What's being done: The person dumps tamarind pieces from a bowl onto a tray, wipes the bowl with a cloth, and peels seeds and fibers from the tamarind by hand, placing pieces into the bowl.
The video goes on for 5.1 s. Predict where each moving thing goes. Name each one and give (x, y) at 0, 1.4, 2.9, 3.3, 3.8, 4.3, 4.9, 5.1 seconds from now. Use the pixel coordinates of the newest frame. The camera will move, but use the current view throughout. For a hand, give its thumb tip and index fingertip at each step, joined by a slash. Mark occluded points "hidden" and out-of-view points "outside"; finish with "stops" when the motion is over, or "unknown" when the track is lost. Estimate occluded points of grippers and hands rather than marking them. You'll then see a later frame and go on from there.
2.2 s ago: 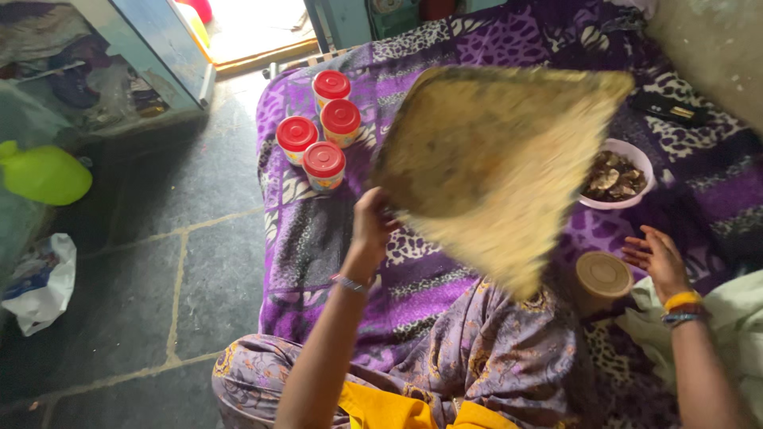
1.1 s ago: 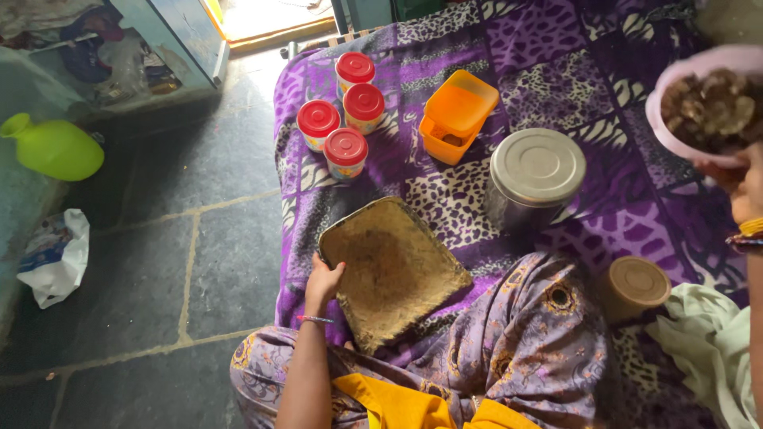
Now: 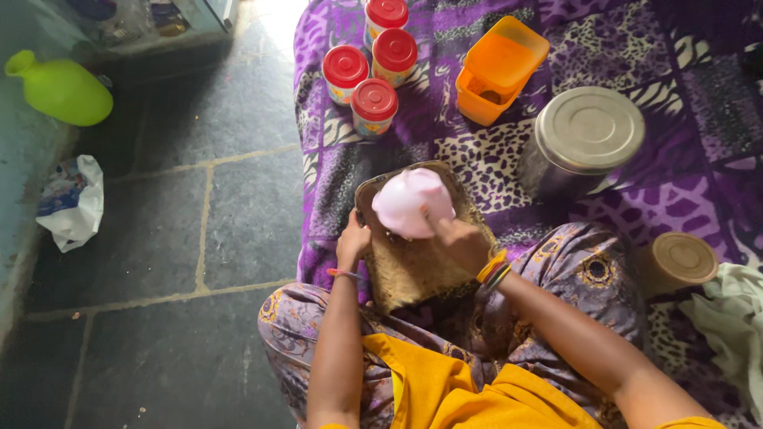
pink plastic bowl: (412, 203) (429, 185) (441, 178) (477, 162) (484, 155) (465, 152) (408, 204) (396, 219)
left hand: (367, 227)/(353, 207) (413, 208)/(410, 185) (418, 233)/(421, 229) (425, 233)/(426, 221) (421, 233)/(423, 220) (417, 231)/(421, 217) (406, 212)/(395, 205) (413, 218)/(407, 215)
right hand: (439, 235)/(425, 207) (470, 207)/(479, 179) (478, 199)/(491, 181) (495, 192)/(508, 189) (501, 180)/(512, 178) (486, 191)/(506, 172) (445, 225)/(455, 205) (436, 241)/(443, 220)

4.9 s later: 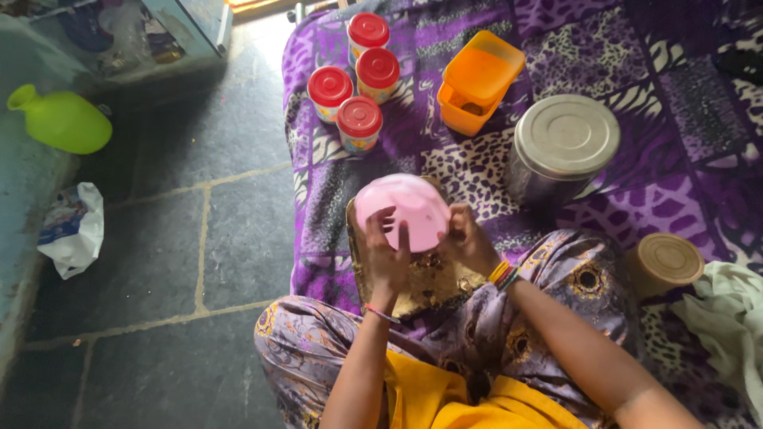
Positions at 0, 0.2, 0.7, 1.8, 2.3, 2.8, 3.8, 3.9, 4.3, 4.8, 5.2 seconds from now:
pink plastic bowl: (402, 213) (390, 229) (388, 229) (402, 197) (414, 190) (415, 193) (438, 206) (439, 215) (435, 205) (408, 208) (390, 211)
left hand: (400, 222)/(390, 215) (408, 226)/(403, 223) (391, 224)/(389, 217) (417, 232)/(416, 209) (421, 245)/(431, 205) (413, 240)/(418, 214) (398, 221)/(394, 206) (402, 223)/(396, 206) (433, 236)/(398, 197) (408, 233)/(372, 190) (406, 239)/(366, 201)
right hand: (440, 233)/(449, 213) (431, 249)/(437, 228) (428, 254)/(429, 233) (440, 231)/(452, 212) (445, 229)/(458, 211) (446, 231)/(459, 210) (413, 270)/(412, 218) (411, 281)/(401, 230) (427, 263)/(419, 244) (468, 212)/(445, 187) (588, 312)/(579, 291)

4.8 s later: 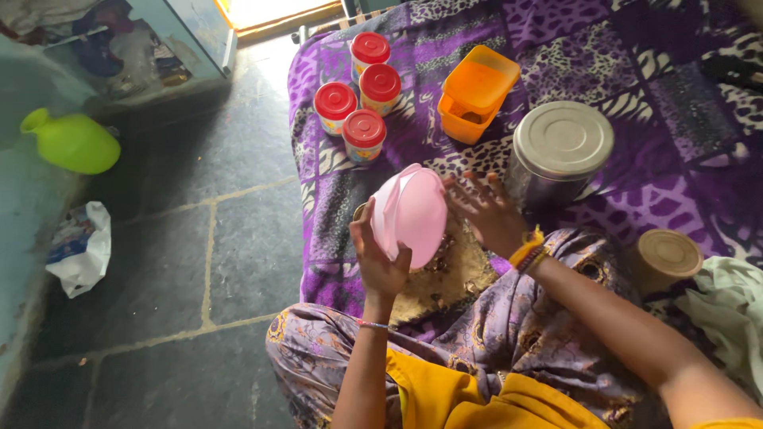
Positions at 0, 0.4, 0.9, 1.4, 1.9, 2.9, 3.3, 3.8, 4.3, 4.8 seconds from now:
pink plastic bowl: (409, 216) (391, 218) (407, 228) (461, 247) (458, 259) (453, 264) (467, 280) (469, 256) (501, 267) (512, 278)
pale off-white cloth: (727, 316) (727, 316) outside (648, 357) (631, 339) (643, 345) (638, 301) (634, 313) (664, 333) (674, 347)
left hand: (411, 240)/(374, 201) (409, 245)/(369, 211) (405, 248)/(367, 216) (434, 268)/(422, 224) (454, 277)/(435, 232) (447, 279)/(434, 230) (461, 286)/(458, 240) (460, 271)/(448, 224) (445, 262)/(437, 231) (490, 297)/(482, 247)
right hand: (467, 218)/(443, 195) (590, 308)/(579, 288) (692, 382)/(708, 383) (497, 292)/(508, 294) (459, 272)/(462, 253) (443, 342)/(436, 308) (470, 283)/(472, 265) (458, 267)/(456, 248) (522, 310)/(521, 291) (525, 327)/(532, 317)

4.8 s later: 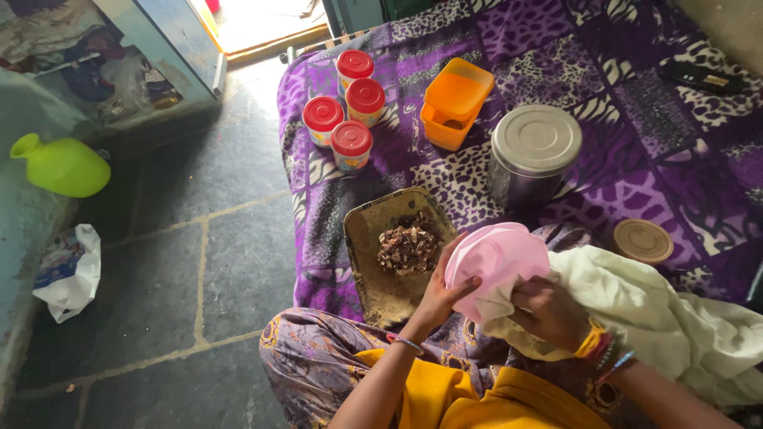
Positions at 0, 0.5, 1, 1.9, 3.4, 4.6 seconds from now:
pink plastic bowl: (496, 269) (487, 263) (423, 225) (386, 223) (489, 194) (489, 194)
pale off-white cloth: (644, 322) (639, 314) (665, 345) (680, 326) stops
lidded steel canister: (532, 156) (532, 156) (532, 156) (539, 143) (553, 116) (553, 116)
left hand: (473, 279)/(466, 236) (472, 280)/(459, 237) (389, 238)/(388, 217) (354, 234)/(361, 221) (384, 233)/(380, 223) (394, 239)/(391, 229)
right hand: (508, 311)/(514, 302) (476, 317)/(464, 296) (662, 325)/(641, 296) (508, 168)/(513, 153) (482, 197)/(492, 177) (432, 274)/(434, 253)

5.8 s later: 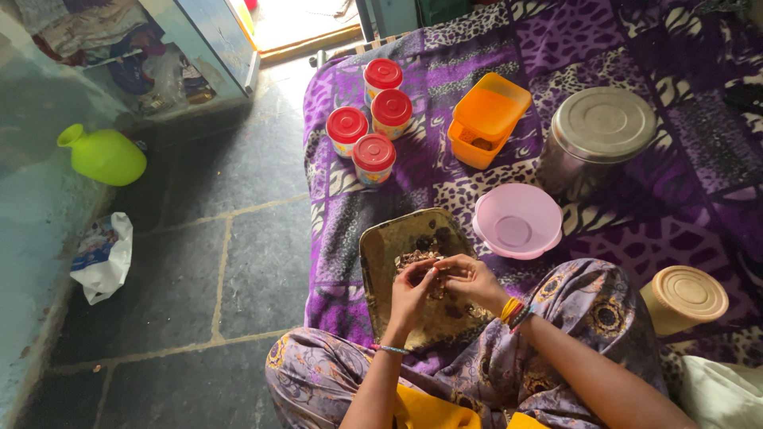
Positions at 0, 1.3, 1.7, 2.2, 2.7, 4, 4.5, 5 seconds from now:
single tamarind piece: (435, 266) (438, 271) (440, 269) (441, 262) (466, 257) (449, 263) (461, 247) (456, 252)
left hand: (434, 270)/(436, 261) (427, 269)/(433, 263) (438, 272)/(438, 266) (435, 266)/(431, 264) (413, 258)/(412, 260) (419, 264)/(415, 264) stops
right hand: (446, 281)/(438, 264) (447, 271)/(449, 269) (449, 268)/(445, 268) (449, 265)/(445, 262) (474, 244)/(469, 252) (453, 265)/(448, 260) (465, 251)/(459, 243) (459, 255)/(454, 246)

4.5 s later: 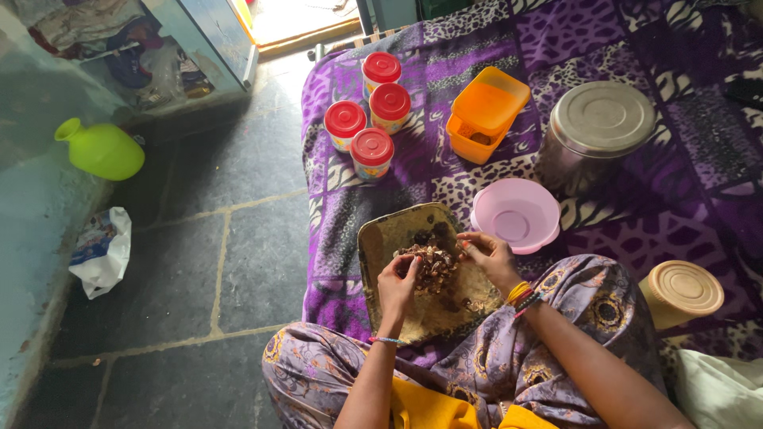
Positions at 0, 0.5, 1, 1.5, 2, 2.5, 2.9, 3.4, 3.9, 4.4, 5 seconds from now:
single tamarind piece: (460, 243) (455, 248) (459, 246) (456, 254) (449, 251) (448, 256) (447, 256) (447, 255) (465, 244) (499, 216) (505, 209)
left hand: (416, 259)/(413, 258) (418, 259)/(414, 257) (418, 259)/(413, 258) (418, 259)/(414, 257) (419, 260)/(416, 258) (415, 256)/(416, 257) (413, 256)/(413, 258) (415, 256)/(410, 253) (415, 255)/(413, 248) (416, 255)/(415, 248) (435, 268)/(433, 254)
right hand: (464, 246)/(459, 238) (458, 250)/(453, 242) (462, 250)/(458, 241) (474, 260)/(458, 254) (453, 255)/(449, 248) (449, 258)/(450, 252) (448, 259)/(450, 254) (449, 259)/(450, 254) (472, 249)/(464, 240) (498, 216)/(498, 205) (452, 258)/(449, 248)

